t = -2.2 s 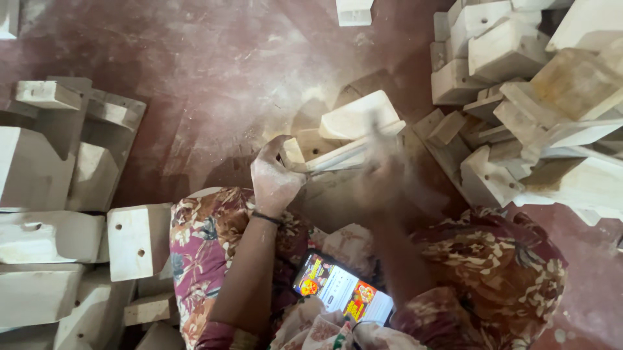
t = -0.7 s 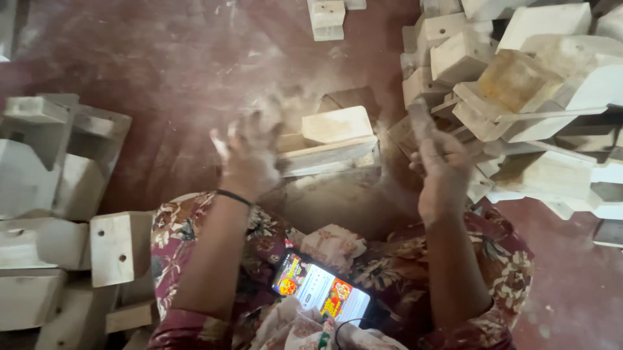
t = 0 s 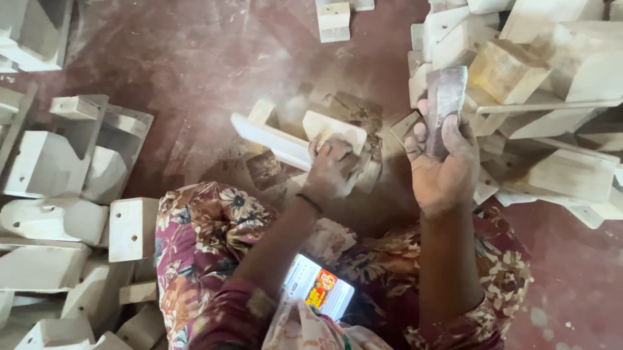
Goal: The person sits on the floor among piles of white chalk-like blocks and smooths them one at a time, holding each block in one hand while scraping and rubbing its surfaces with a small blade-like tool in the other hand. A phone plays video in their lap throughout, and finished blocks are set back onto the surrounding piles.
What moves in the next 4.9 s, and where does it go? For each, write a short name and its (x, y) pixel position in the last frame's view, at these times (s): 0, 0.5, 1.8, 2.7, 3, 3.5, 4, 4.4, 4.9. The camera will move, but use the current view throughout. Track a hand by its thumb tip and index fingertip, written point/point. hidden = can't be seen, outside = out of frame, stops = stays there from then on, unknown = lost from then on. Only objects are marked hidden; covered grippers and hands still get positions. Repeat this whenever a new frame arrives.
white block with a long flat base plate: (302, 138) (299, 139) (327, 148) (345, 143) (348, 142) (347, 143) (354, 137) (354, 137) (354, 147)
small folded grey sandpaper: (446, 105) (394, 133) (340, 132) hidden hidden hidden (330, 165) (321, 167) (337, 154)
left hand: (376, 159)/(381, 144) (334, 157)/(305, 128) (293, 136)/(271, 119) (325, 170)/(295, 121) (333, 175)/(314, 129) (328, 172)/(301, 127) (341, 170)/(324, 126) (341, 173)/(322, 134) (335, 185)/(318, 140)
right hand: (451, 121)/(445, 104) (390, 135)/(395, 130) (338, 157)/(335, 135) (377, 141)/(396, 131) (369, 131)/(387, 120) (352, 154)/(346, 146) (342, 177)/(331, 164) (337, 178)/(328, 174) (344, 170)/(335, 160)

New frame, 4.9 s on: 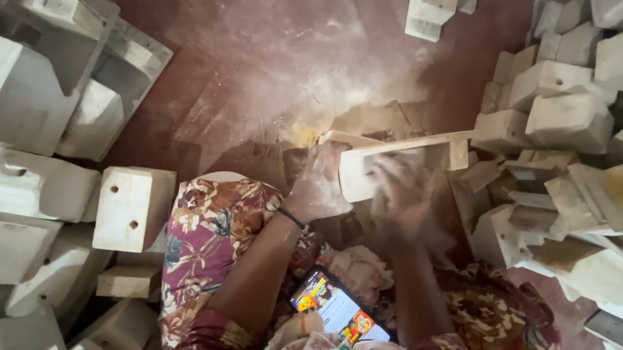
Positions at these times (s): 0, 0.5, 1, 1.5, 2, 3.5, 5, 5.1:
white block with a long flat base plate: (389, 160) (404, 153) (399, 152) (397, 148) (403, 146) (396, 143) (398, 142) (395, 148)
small folded grey sandpaper: (375, 165) (360, 163) (377, 157) (396, 152) (342, 170) (375, 155) (364, 158) (394, 150)
left hand: (360, 196)/(357, 143) (358, 174)/(359, 119) (362, 174)/(354, 129) (375, 184)/(354, 120) (372, 183)/(360, 137) (370, 183)/(348, 139) (364, 175)/(357, 144) (370, 183)/(352, 146)
right hand: (376, 185)/(370, 171) (361, 187)/(357, 164) (365, 170)/(355, 160) (387, 168)/(376, 161) (372, 176)/(362, 171) (391, 169)/(381, 164) (378, 162)/(373, 158) (395, 158)/(387, 155)

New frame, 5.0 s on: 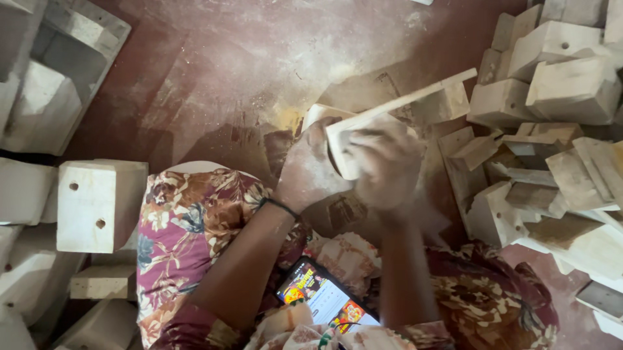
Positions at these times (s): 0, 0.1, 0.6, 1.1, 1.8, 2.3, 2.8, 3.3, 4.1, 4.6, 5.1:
white block with a long flat base plate: (389, 120) (386, 126) (388, 123) (382, 122) (388, 124) (392, 117) (394, 121) (388, 132) (388, 129) (393, 124) (385, 131)
small folded grey sandpaper: (352, 139) (385, 129) (376, 133) (372, 148) (401, 140) (369, 134) (359, 136) (395, 130) (382, 129) (329, 145) (368, 133)
left hand: (353, 157)/(345, 123) (361, 165)/(340, 125) (361, 164)/(339, 112) (367, 150)/(344, 97) (370, 155)/(357, 104) (371, 158)/(353, 109) (356, 158)/(343, 117) (359, 169)/(352, 124) (352, 160)/(340, 118) (351, 152)/(341, 113) (350, 170)/(337, 119)
right hand: (368, 142)/(363, 139) (386, 138)/(377, 135) (385, 142)/(378, 133) (377, 151)/(373, 140) (384, 159)/(377, 149) (372, 146)/(362, 138) (371, 153)/(363, 147) (402, 144)/(389, 140) (383, 140)/(373, 134) (366, 153)/(357, 152) (368, 151)/(368, 144)

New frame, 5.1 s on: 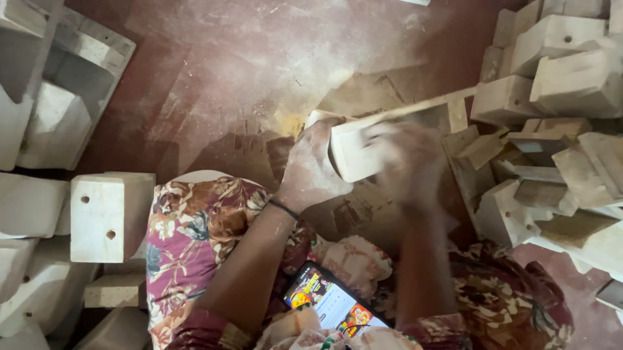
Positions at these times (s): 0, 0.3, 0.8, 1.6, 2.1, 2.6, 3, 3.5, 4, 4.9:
white block with a long flat base plate: (387, 133) (394, 125) (387, 131) (389, 130) (389, 132) (395, 125) (396, 124) (388, 134) (386, 132) (390, 127)
small folded grey sandpaper: (371, 135) (334, 147) (367, 137) (379, 132) (388, 130) (331, 150) (326, 150) (391, 127) (380, 132) (331, 150)
left hand: (354, 173)/(339, 123) (355, 166)/(340, 122) (353, 171)/(339, 121) (356, 165)/(337, 119) (359, 168)/(343, 124) (352, 152)/(342, 119) (351, 153)/(345, 116) (354, 167)/(338, 120) (351, 170)/(338, 121) (347, 162)/(350, 132)
right hand: (372, 153)/(371, 146) (374, 154)/(368, 154) (367, 153)/(366, 148) (386, 145)/(374, 140) (385, 146)/(378, 138) (373, 153)/(364, 153) (371, 162)/(357, 158) (386, 138)/(376, 133) (394, 142)/(389, 134) (377, 155)/(370, 151)

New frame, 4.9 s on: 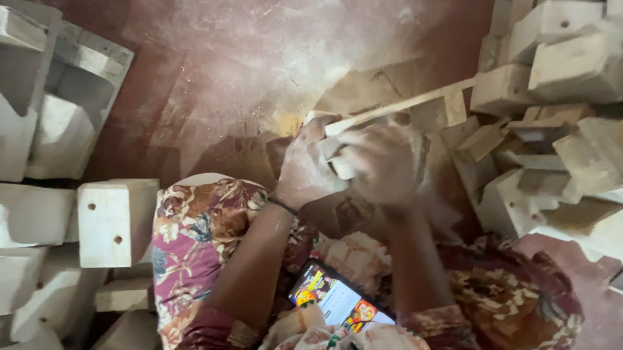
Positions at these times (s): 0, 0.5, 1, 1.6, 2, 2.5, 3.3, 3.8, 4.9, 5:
small folded grey sandpaper: (331, 148) (377, 124) (378, 128) (378, 125) (370, 130) (386, 123) (384, 123) (343, 144) (384, 146) (361, 159)
left hand: (348, 160)/(349, 130) (349, 168)/(335, 118) (349, 167)/(336, 118) (352, 166)/(334, 119) (350, 166)/(336, 117) (353, 164)/(336, 119) (355, 166)/(337, 119) (351, 153)/(335, 113) (364, 161)/(346, 120) (372, 162)/(357, 122)
right hand: (378, 151)/(370, 147) (386, 132)/(382, 131) (384, 136)/(379, 132) (370, 142)/(364, 143) (385, 138)/(376, 133) (384, 139)/(377, 134) (393, 133)/(383, 131) (369, 149)/(360, 147) (383, 158)/(381, 157) (385, 160)/(384, 158)

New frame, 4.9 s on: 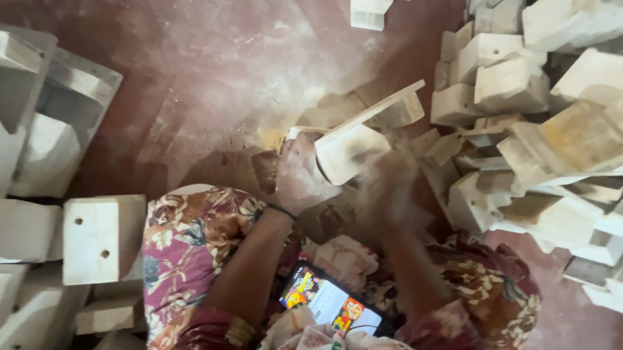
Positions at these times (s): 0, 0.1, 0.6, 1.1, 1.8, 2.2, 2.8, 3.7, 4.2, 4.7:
white block with a long flat base plate: (364, 136) (365, 135) (366, 139) (364, 140) (363, 141) (359, 137) (284, 62) (338, 146) (357, 149) (360, 151)
small folded grey sandpaper: (360, 157) (340, 170) (380, 142) (372, 150) (361, 138) (397, 129) (399, 125) (416, 128) (329, 157) (365, 142)
left hand: (343, 173)/(324, 136) (350, 173)/(335, 137) (345, 178)/(328, 135) (343, 172)/(327, 132) (338, 182)/(324, 140) (353, 176)/(327, 134) (290, 83)/(292, 23) (324, 189)/(286, 126) (326, 172)/(314, 127) (339, 188)/(321, 127)
right hand: (360, 169)/(358, 168) (362, 170)/(360, 169) (366, 166)/(367, 163) (369, 156)/(371, 155) (365, 157)/(362, 152) (416, 139)/(409, 137) (402, 132)/(405, 131) (416, 137)/(416, 130) (351, 175)/(341, 157) (367, 152)/(360, 145)

